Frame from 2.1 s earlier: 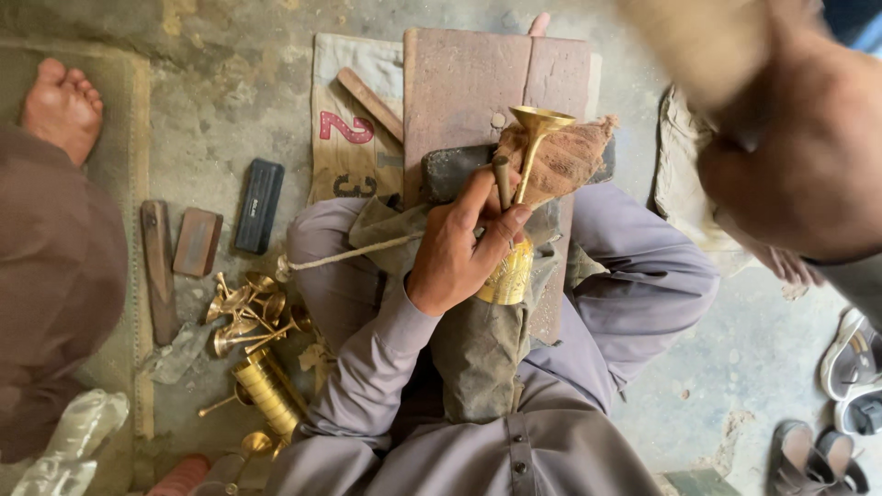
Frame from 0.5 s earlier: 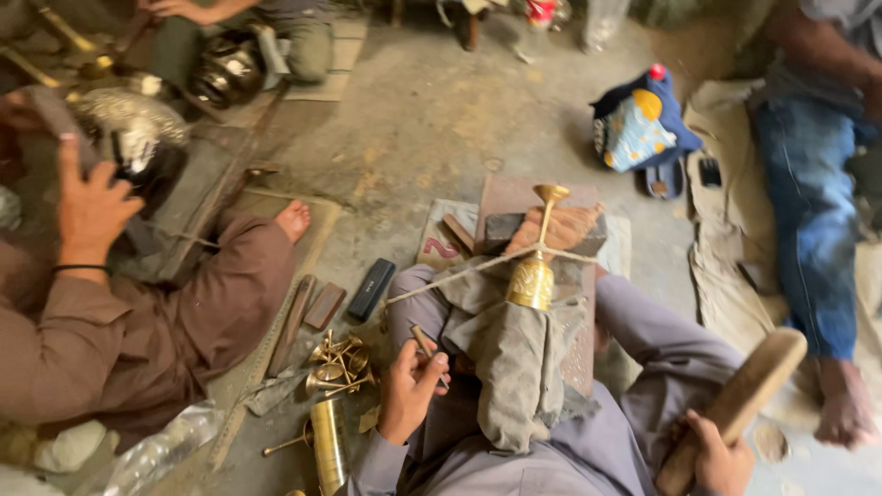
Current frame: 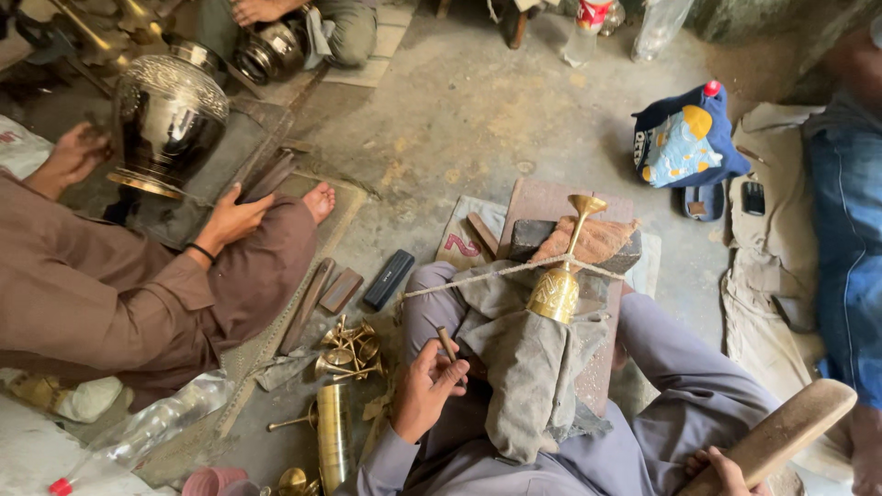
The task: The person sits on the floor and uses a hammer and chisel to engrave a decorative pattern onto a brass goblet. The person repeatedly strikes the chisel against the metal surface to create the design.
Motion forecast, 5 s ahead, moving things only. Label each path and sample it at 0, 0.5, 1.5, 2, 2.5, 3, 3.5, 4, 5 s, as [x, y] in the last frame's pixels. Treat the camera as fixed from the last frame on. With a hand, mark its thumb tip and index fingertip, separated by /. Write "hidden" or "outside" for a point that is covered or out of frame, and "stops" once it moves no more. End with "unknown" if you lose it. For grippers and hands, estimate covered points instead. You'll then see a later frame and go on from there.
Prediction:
wooden mallet stick: [774, 440] [742, 485] [633, 329] [694, 319] [702, 274] [703, 269] [695, 265] [682, 260] [643, 242]
small metal chisel: [451, 354] [502, 314] [545, 321] [573, 308] [585, 317] [582, 316] [579, 314] [576, 313] [561, 318]
left hand: [465, 359]/[458, 350] [520, 333]/[507, 308] [559, 327]/[554, 310] [578, 327]/[580, 303] [586, 337]/[587, 319] [584, 336]/[584, 319] [581, 336]/[584, 317] [579, 335]/[582, 316] [569, 337]/[569, 327]
right hand: [709, 436]/[706, 442] [697, 477]/[699, 484] [675, 360]/[679, 328] [669, 372]/[702, 367] [663, 329]/[684, 311] [671, 315]/[682, 297] [671, 313]/[680, 291] [674, 319]/[685, 293] [672, 295]/[691, 265]

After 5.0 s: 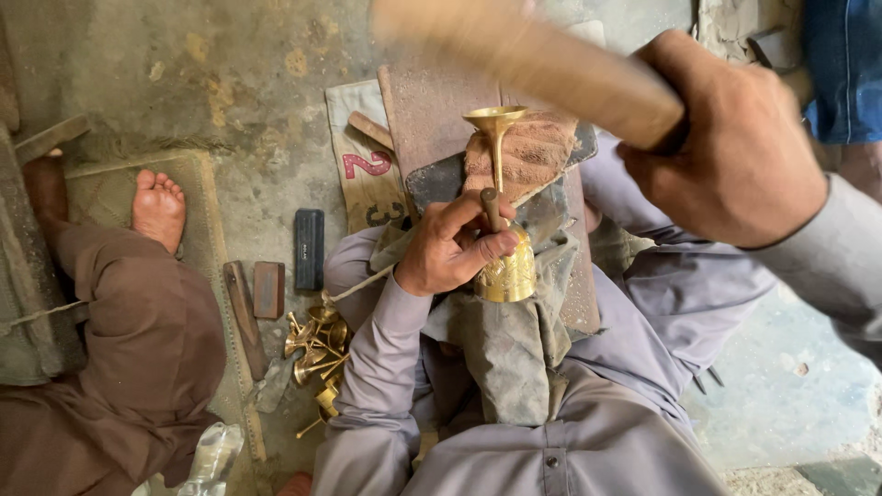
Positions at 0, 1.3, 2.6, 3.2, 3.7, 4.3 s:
wooden mallet stick: [558, 72] [578, 150] [550, 112] [551, 106] [527, 89] [503, 90]
small metal chisel: [493, 216] [488, 218] [477, 197] [478, 199] [482, 199] [488, 203]
left hand: [511, 239]/[507, 221] [504, 239]/[510, 215] [502, 217]/[493, 210] [499, 217]/[493, 204] [500, 220]/[498, 203] [504, 224]/[504, 203]
right hand: [624, 143]/[643, 82] [591, 174]/[634, 119] [628, 96]/[608, 81] [631, 95]/[599, 54] [620, 100]/[607, 81] [600, 119]/[576, 72]

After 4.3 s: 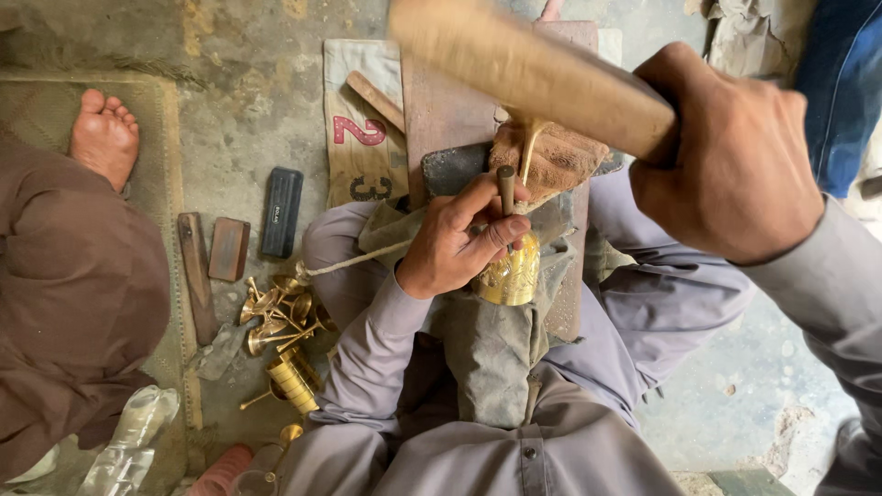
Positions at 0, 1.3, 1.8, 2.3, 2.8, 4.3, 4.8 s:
wooden mallet stick: [558, 80] [583, 114] [592, 143] [608, 163] [727, 98] [734, 76] [699, 72]
small metal chisel: [507, 197] [507, 198] [505, 207] [504, 199] [504, 190] [531, 188] [523, 190]
left hand: [523, 224]/[523, 200] [521, 226]/[528, 198] [519, 227]/[527, 198] [510, 227]/[515, 205] [520, 226]/[519, 182] [535, 222]/[529, 188] [530, 224]/[527, 190]
right hand: [655, 134]/[643, 78] [647, 136]/[646, 94] [662, 132]/[668, 117] [704, 153]/[699, 131] [731, 178]/[773, 121] [715, 157]/[731, 94] [734, 169]/[751, 116]

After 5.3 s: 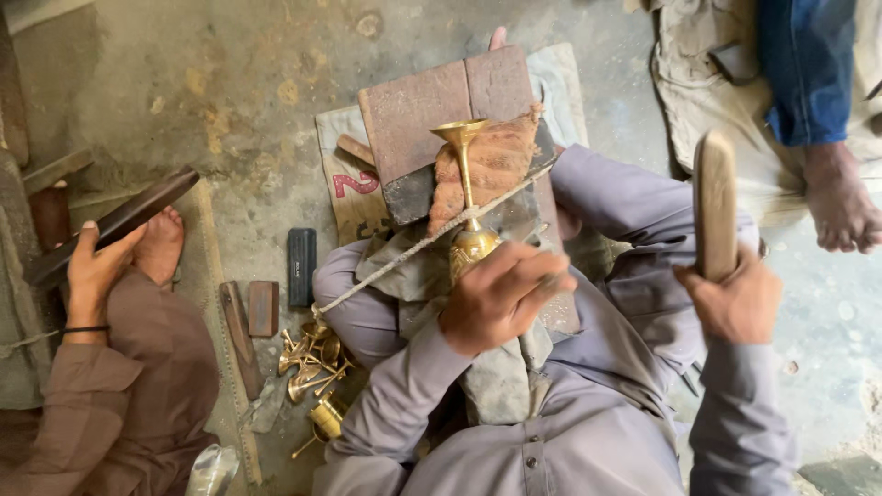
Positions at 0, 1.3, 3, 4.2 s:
wooden mallet stick: [715, 214] [684, 285] [619, 241] [622, 171]
small metal chisel: [549, 282] [578, 226] hidden [462, 220]
left hand: [569, 286]/[566, 260] [562, 239]/[562, 215] [393, 234]/[382, 224] [481, 239]/[456, 213]
right hand: [681, 271]/[712, 256] [647, 302]/[653, 292] [603, 285]/[625, 262] [648, 192]/[653, 158]

